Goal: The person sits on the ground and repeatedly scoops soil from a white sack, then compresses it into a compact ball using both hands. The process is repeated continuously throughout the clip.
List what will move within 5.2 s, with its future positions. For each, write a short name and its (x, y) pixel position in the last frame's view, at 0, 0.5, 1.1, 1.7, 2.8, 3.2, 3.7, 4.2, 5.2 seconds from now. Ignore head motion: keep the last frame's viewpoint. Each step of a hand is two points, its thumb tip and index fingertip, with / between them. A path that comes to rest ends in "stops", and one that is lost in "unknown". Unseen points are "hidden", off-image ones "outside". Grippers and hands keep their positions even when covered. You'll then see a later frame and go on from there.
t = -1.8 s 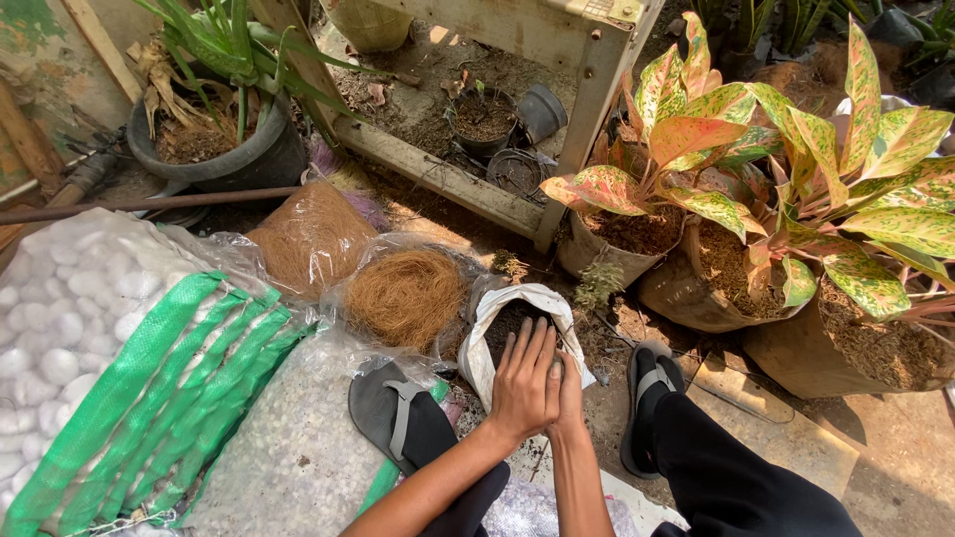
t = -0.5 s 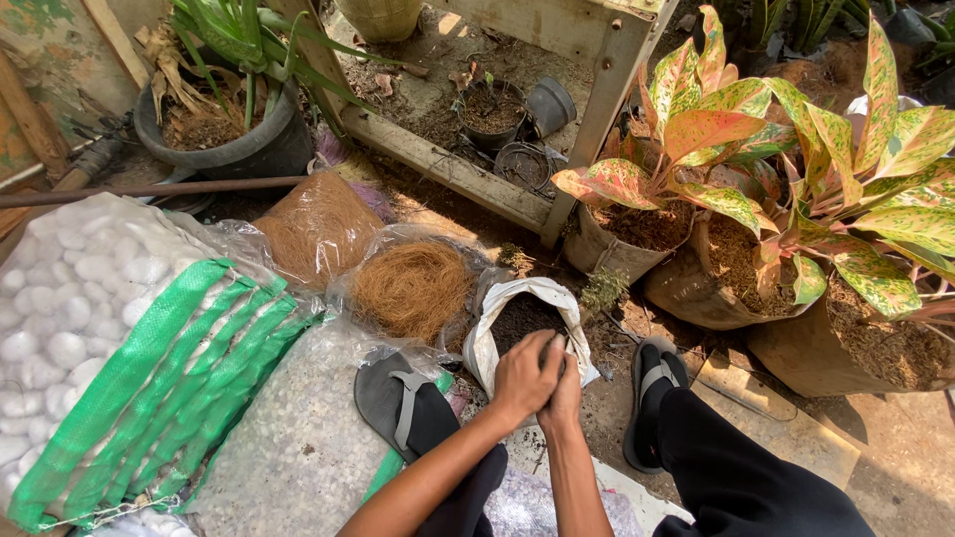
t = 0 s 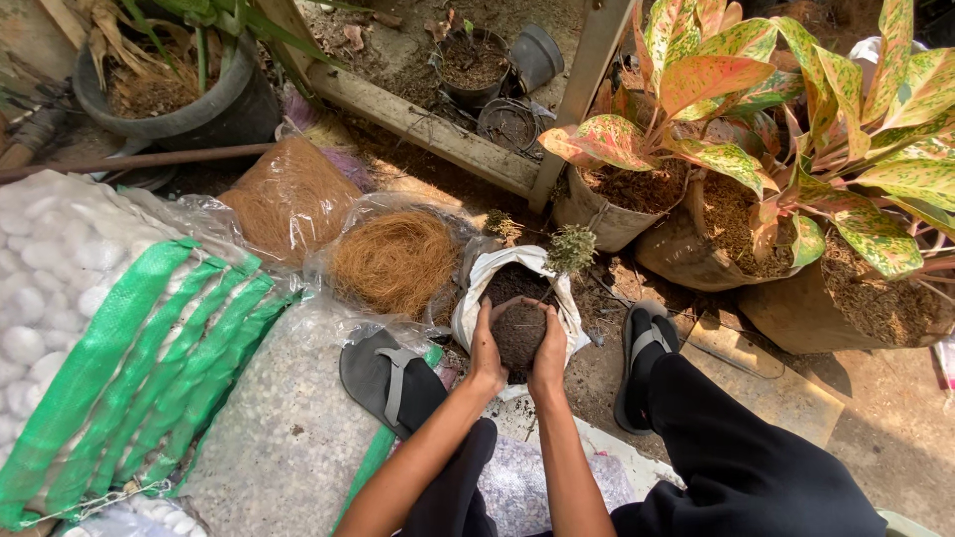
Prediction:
soil ball with small leafy plant: (518, 331) (511, 333) (531, 340) (536, 338) (548, 345) (542, 345) (536, 348) (529, 342) (541, 338)
left hand: (484, 302)/(521, 299) (483, 296)/(515, 298) (503, 299)/(537, 314) (537, 334)/(540, 300) (570, 349)/(566, 322) (506, 335)/(516, 295) (484, 308)/(519, 296) (501, 317)/(523, 311) (509, 304)/(512, 289)
right hand: (555, 307)/(527, 300) (573, 305)/(535, 293) (560, 312)/(531, 296) (555, 320)/(537, 315) (570, 333)/(549, 316) (570, 324)/(547, 317) (564, 323)/(539, 316) (563, 314)/(537, 299) (569, 321)/(546, 314)

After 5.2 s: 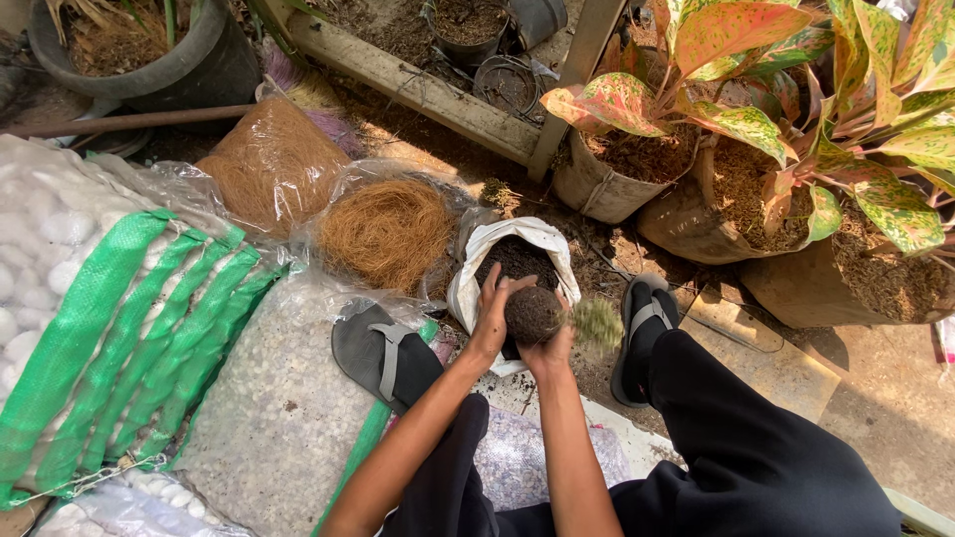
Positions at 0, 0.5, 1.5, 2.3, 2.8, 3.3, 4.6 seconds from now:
soil ball with small leafy plant: (533, 315) (552, 314) (568, 316) (563, 317) (557, 315) (559, 313) (534, 304)
left hand: (500, 281)/(503, 264) (519, 279)/(514, 248) (543, 284)/(517, 244) (539, 297)/(520, 252) (510, 274)/(507, 269) (505, 269)/(483, 273) (474, 261)/(486, 260)
right hand: (562, 296)/(538, 289) (591, 304)/(561, 288) (597, 306)/(577, 292) (594, 308)/(572, 294) (594, 308)/(568, 292) (592, 306)/(569, 292) (569, 292)/(547, 279)

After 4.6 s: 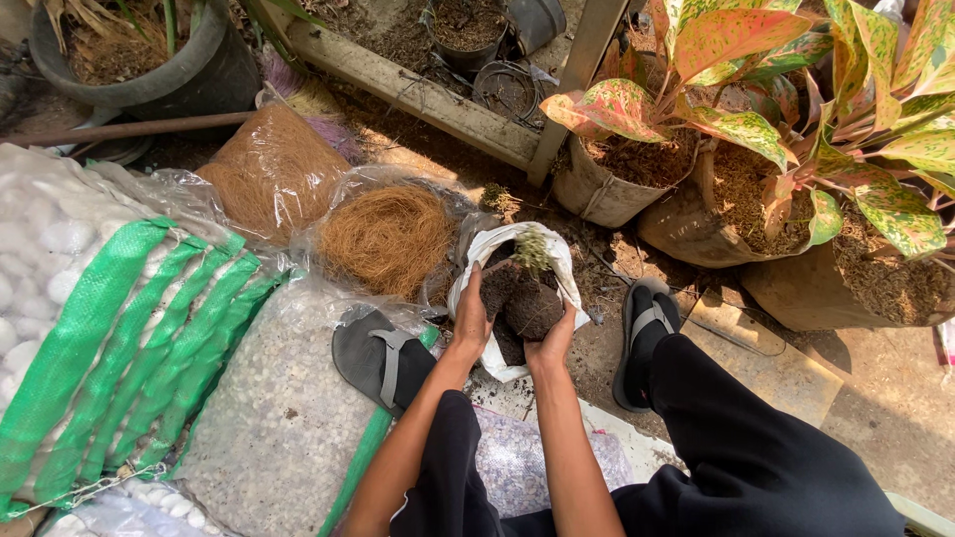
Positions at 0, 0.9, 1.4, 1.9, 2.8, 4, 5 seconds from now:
soil ball with small leafy plant: (533, 310) (535, 309) (539, 316) (542, 324) (544, 328) (538, 333) (538, 338)
left hand: (472, 268)/(485, 266) (557, 305)/(542, 283) (570, 316)/(553, 303) (576, 319)/(537, 328) (571, 329)/(546, 325) (529, 323)/(529, 295) (556, 331)/(552, 322)
right hand: (567, 298)/(546, 286) (565, 307)/(542, 295) (574, 306)/(542, 298) (568, 309)/(540, 299) (569, 322)/(534, 306) (557, 318)/(536, 305) (558, 320)/(537, 303)

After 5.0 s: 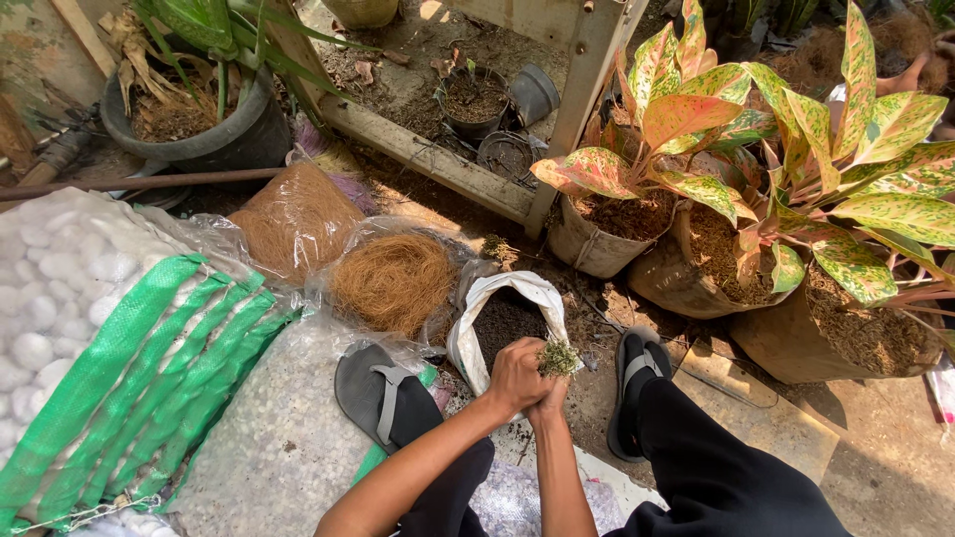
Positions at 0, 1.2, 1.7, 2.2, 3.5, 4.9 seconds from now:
soil ball with small leafy plant: (537, 376) (532, 377) (522, 371) (523, 369) (513, 381) (516, 369)
left hand: (554, 368)/(550, 359) (528, 333)/(531, 365) (501, 327)/(528, 319) (513, 322)/(525, 331) (532, 389)/(528, 388) (508, 347)/(506, 343)
right hand: (558, 359)/(537, 343) (556, 354)/(534, 345) (547, 348)/(526, 343) (543, 349)/(519, 337) (542, 352)/(516, 350) (541, 351)/(512, 345)

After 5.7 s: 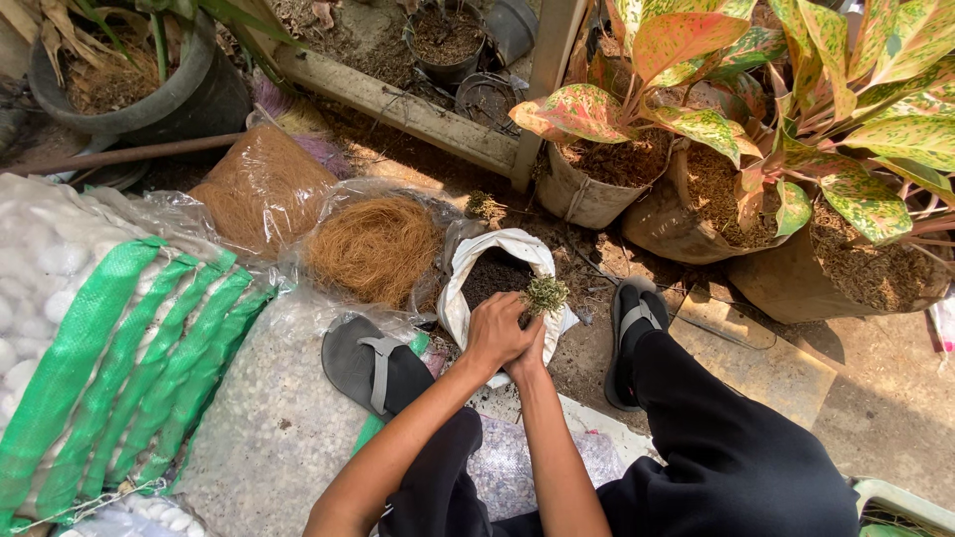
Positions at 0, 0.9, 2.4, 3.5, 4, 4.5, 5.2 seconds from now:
soil ball with small leafy plant: (519, 324) (512, 341) (511, 320) (527, 332) (524, 334) (525, 350) (524, 337)
left hand: (537, 318)/(521, 312) (532, 339)/(528, 315) (523, 307)/(516, 262) (533, 342)/(513, 315) (548, 347)/(511, 313) (547, 373)/(511, 307) (493, 344)/(487, 303)
right hand: (546, 320)/(507, 317) (552, 320)/(508, 311) (534, 294)/(509, 295) (545, 303)/(525, 301) (542, 312)/(524, 310) (550, 329)/(525, 321) (550, 318)/(529, 311)

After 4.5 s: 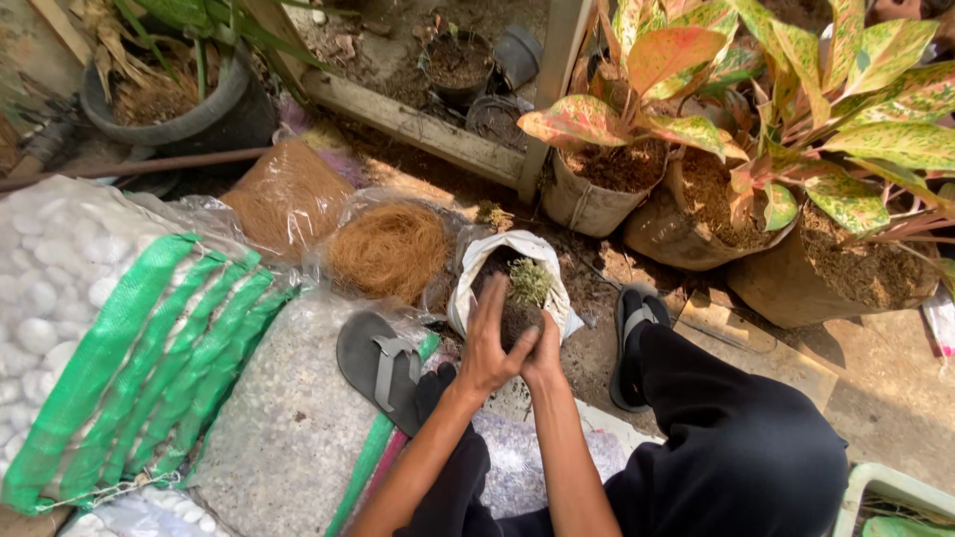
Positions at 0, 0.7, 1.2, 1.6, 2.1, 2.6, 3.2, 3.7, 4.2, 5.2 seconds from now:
soil ball with small leafy plant: (518, 325) (518, 317) (530, 314) (530, 314) (530, 316) (536, 314) (537, 323) (539, 309) (533, 317) (531, 321)
left hand: (533, 332)/(500, 278) (483, 310)/(479, 277) (515, 321)/(507, 285) (512, 318)/(507, 288) (529, 338)/(518, 291) (558, 302)/(538, 285) (558, 306)/(540, 318) (566, 315)/(547, 269) (554, 300)/(547, 290) (560, 306)/(545, 294)
right hand: (544, 312)/(521, 306) (542, 298)/(522, 292) (551, 301)/(530, 289) (550, 306)/(530, 294) (551, 304)/(531, 292) (558, 299)/(534, 288) (561, 314)/(543, 311) (562, 305)/(539, 299) (555, 301)/(537, 301) (550, 301)/(528, 304)

